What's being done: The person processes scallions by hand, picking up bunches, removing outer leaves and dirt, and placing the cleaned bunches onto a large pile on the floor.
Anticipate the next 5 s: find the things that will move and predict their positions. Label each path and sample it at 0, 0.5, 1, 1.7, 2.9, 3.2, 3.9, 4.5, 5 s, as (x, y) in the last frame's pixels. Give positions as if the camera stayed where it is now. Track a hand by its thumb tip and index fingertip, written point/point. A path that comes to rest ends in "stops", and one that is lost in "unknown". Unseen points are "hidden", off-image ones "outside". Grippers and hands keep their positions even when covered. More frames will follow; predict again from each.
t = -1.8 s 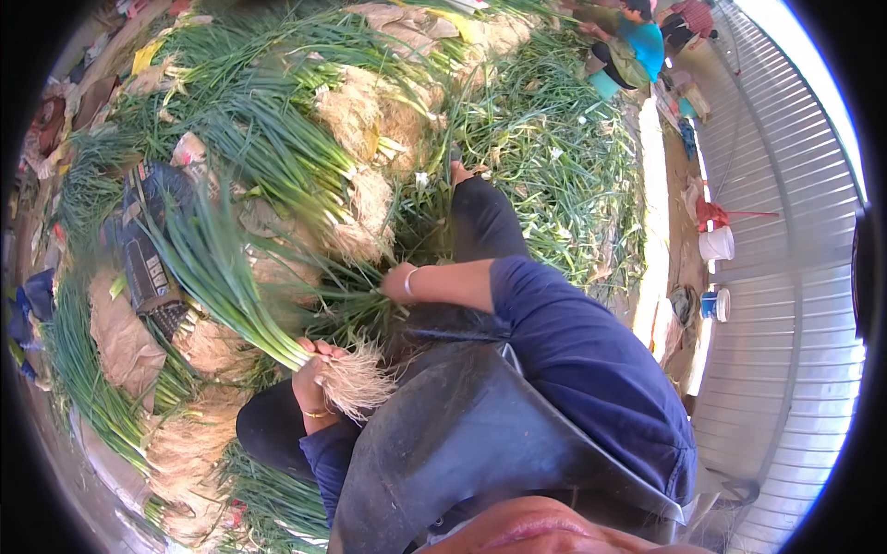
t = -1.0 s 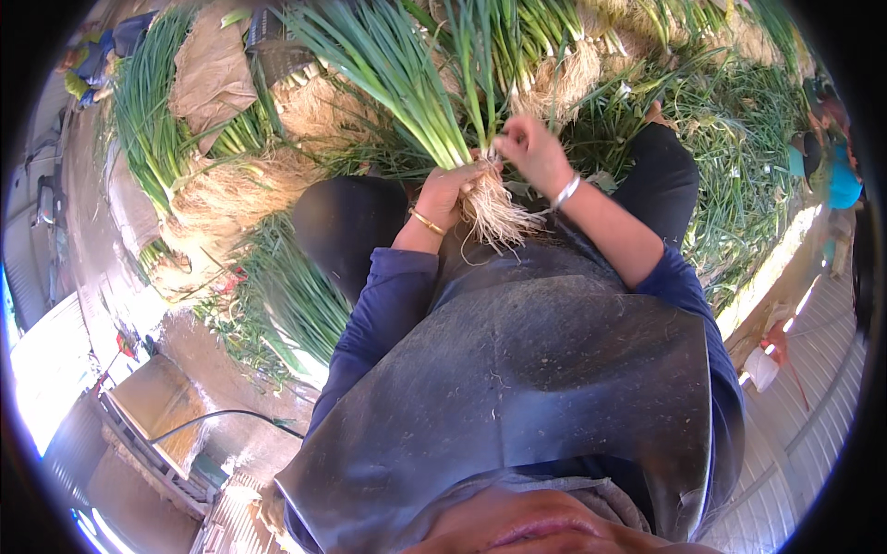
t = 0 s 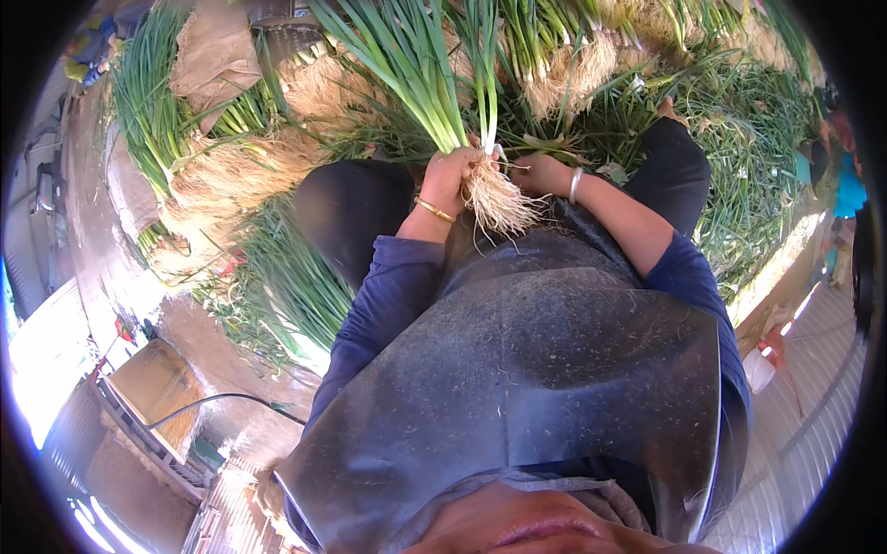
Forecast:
large bunch of scallions: (427, 90) (427, 83) (425, 81) (430, 89) (431, 84) (434, 91) (397, 89) (436, 89) (433, 89)
left hand: (475, 153)/(477, 139) (467, 147)/(483, 137) (483, 139)/(489, 122) (473, 140)/(493, 145) (444, 114)/(476, 125) (473, 137)/(488, 136) (438, 132)/(456, 109) (482, 138)/(494, 135) (469, 137)/(487, 122)
right hand: (517, 179)/(519, 176) (535, 188)/(532, 186) (515, 104)/(525, 105) (541, 106)/(527, 108) (520, 132)/(515, 138) (488, 135)/(498, 141) (542, 149)/(540, 137) (500, 126)/(508, 131) (529, 130)/(528, 107)

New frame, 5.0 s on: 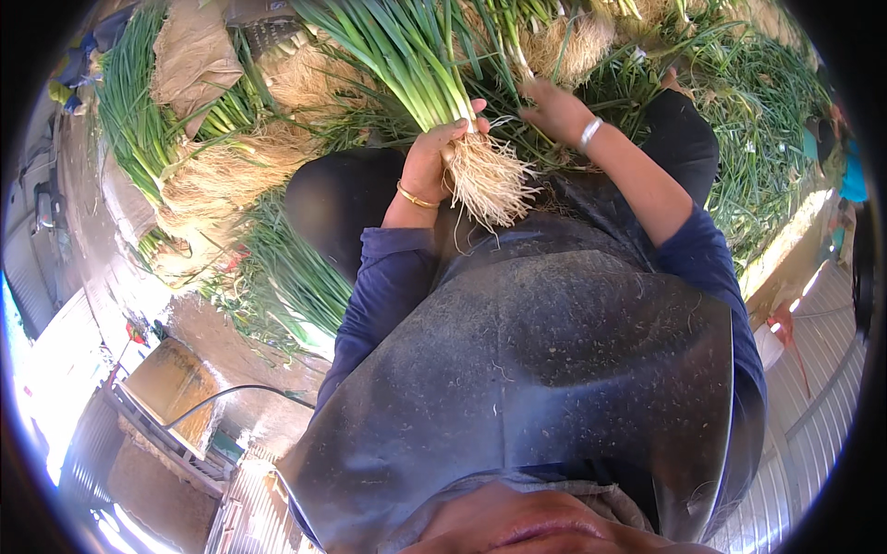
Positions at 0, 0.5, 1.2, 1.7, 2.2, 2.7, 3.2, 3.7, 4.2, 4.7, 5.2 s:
left hand: (460, 125)/(479, 107) (461, 116)/(473, 103) (463, 125)/(474, 115) (426, 111)/(456, 109) (433, 125)/(466, 110) (456, 115)/(472, 104) (453, 119)/(472, 118) (454, 118)/(479, 107) (456, 115)/(486, 109) (470, 124)/(489, 124) (454, 114)/(482, 115)
right hand: (526, 112)/(525, 88) (503, 75)/(514, 74) (493, 87)/(496, 98) (482, 55)/(476, 65) (530, 118)/(531, 112) (500, 46)/(497, 58) (502, 134)/(520, 142) (515, 58)/(519, 54) (486, 70)/(475, 75) (488, 67)/(505, 71) (551, 131)/(555, 116)

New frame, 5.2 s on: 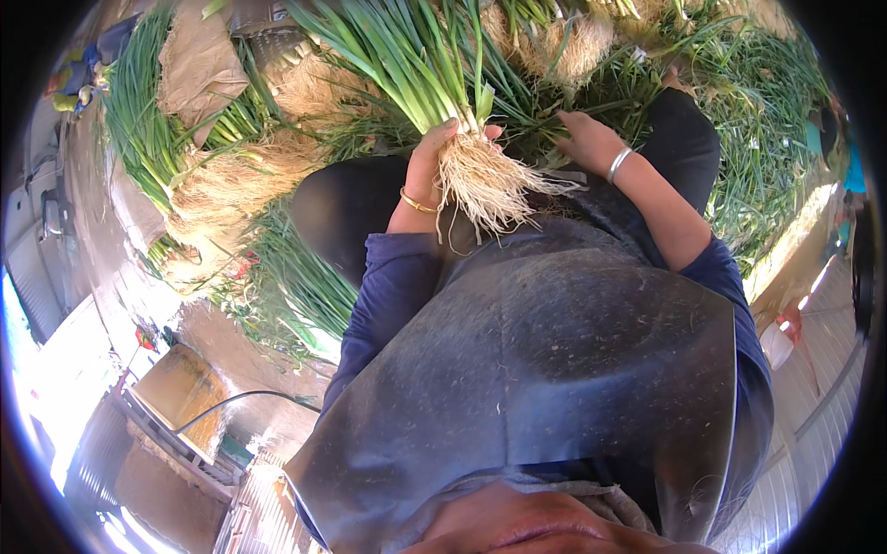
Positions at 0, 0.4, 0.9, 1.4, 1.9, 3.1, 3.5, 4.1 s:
large bunch of scallions: (424, 78) (424, 79) (402, 79) (419, 82) (415, 77) (429, 81) stops
left hand: (451, 122)/(479, 121) (451, 125)/(478, 127) (443, 130)/(471, 110) (466, 125)/(491, 123) (454, 121)/(478, 112) (450, 126)/(485, 123) (440, 136)/(486, 114) (460, 126)/(498, 118)
right hand: (548, 134)/(553, 119) (510, 100)/(500, 100) (539, 47)/(553, 42) (476, 77)/(496, 90) (544, 126)/(534, 131) (498, 54)/(482, 64) (532, 143)/(535, 140) (499, 79)/(492, 95)

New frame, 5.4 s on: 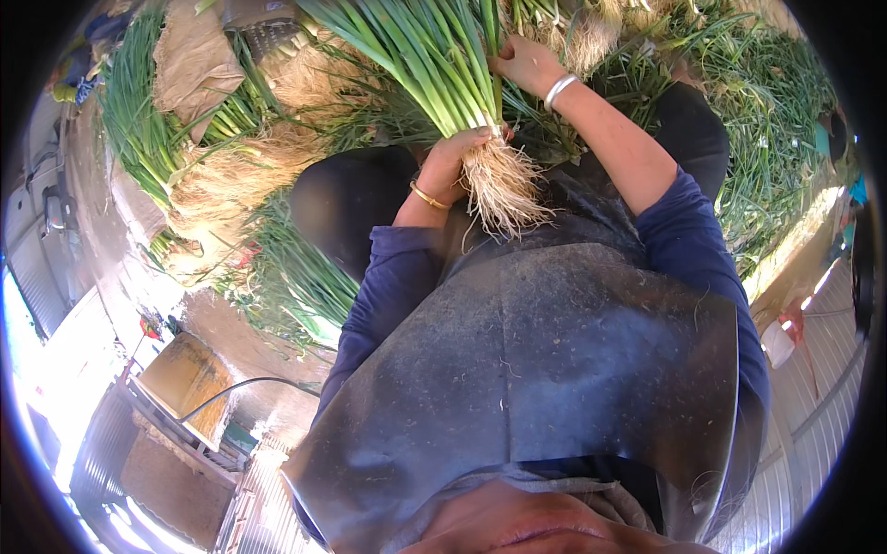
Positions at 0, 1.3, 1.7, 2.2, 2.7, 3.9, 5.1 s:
large bunch of scallions: (446, 78) (396, 57) (436, 66) (431, 73) (446, 77) (392, 88) (424, 78)
left hand: (481, 129)/(504, 126) (432, 112)/(462, 87) (461, 114)/(491, 99) (432, 114)/(480, 102) (457, 119)/(502, 113) (383, 138)/(422, 97) (441, 120)/(472, 115)
right hand: (487, 66)/(506, 62) (599, 2)/outside (516, 103)/(521, 92) (508, 97)/(519, 112) (482, 52)/(475, 60) (618, 43)/(606, 45) (537, 105)/(539, 119)

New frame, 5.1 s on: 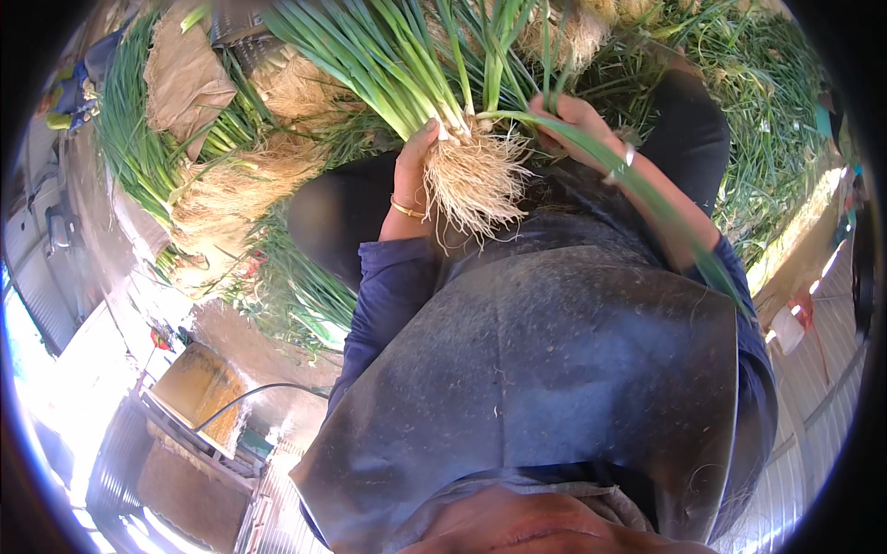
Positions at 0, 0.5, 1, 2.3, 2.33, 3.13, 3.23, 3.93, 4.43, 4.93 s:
large bunch of scallions: (413, 80) (405, 85) (392, 93) (407, 92) (409, 93) (343, 130) (328, 106) (344, 416) (381, 346) (321, 278)
left hand: (432, 123)/(465, 115) (441, 125)/(457, 120) (391, 128)/(434, 102) (443, 126)/(478, 112) (447, 127)/(479, 113) (439, 118)/(453, 95) (429, 119)/(426, 84) (406, 350)/(410, 341) (443, 345)/(432, 343) (387, 223)/(382, 215)
right hand: (531, 102)/(535, 117) (505, 165)/(497, 159) (508, 71)/(484, 72) (531, 135)/(536, 132) (533, 120)/(539, 120) (557, 50)/(533, 52) (545, 82)/(517, 85) (593, 69)/(603, 65) (573, 92)/(584, 88) (586, 116)/(592, 108)

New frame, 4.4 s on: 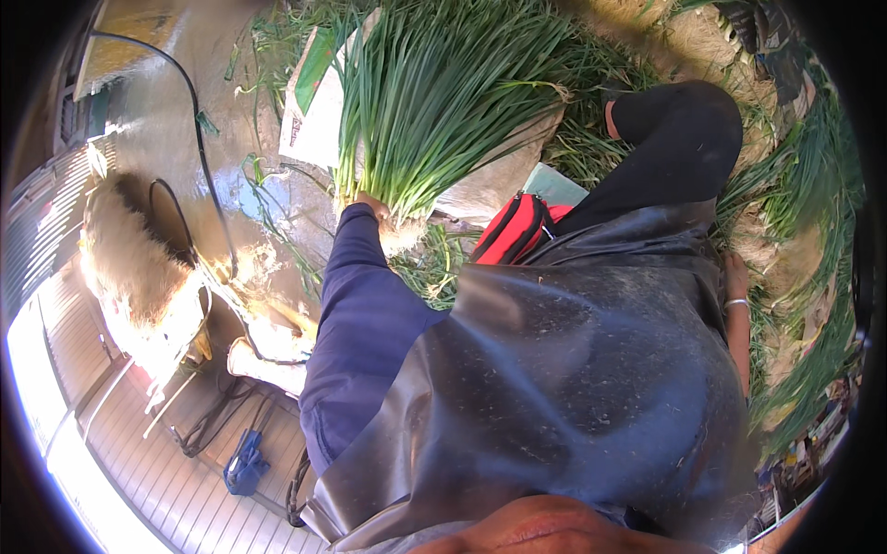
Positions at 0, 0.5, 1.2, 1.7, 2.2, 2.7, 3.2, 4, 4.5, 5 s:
large bunch of scallions: (409, 145) (627, 75) stops
bundle of unpeeled scallions: hidden hidden (816, 217) (816, 217) (829, 204) (799, 208) stops
small bunch of scallions: hidden hidden hidden hidden hidden hidden (783, 174) (767, 177) (766, 196) (761, 184)
left hand: (386, 212)/(373, 198) (538, 100)/(541, 92) (722, 18)/(734, 4) (718, 257)/(722, 252) (743, 248)/(743, 240) (739, 247)/(736, 235) (752, 191)/(748, 189) (746, 177)/(733, 194) (741, 210)/(734, 225) (730, 216)/(727, 213)
right hand: (729, 254)/(728, 258) (713, 265)/(716, 267) (707, 260)/(712, 252) (760, 264)/(758, 275) (827, 246)/(835, 252) (735, 279)/(744, 260) (759, 200)/(755, 206) (750, 213)/(743, 217) (756, 225)/(754, 217) (733, 234)/(730, 231)

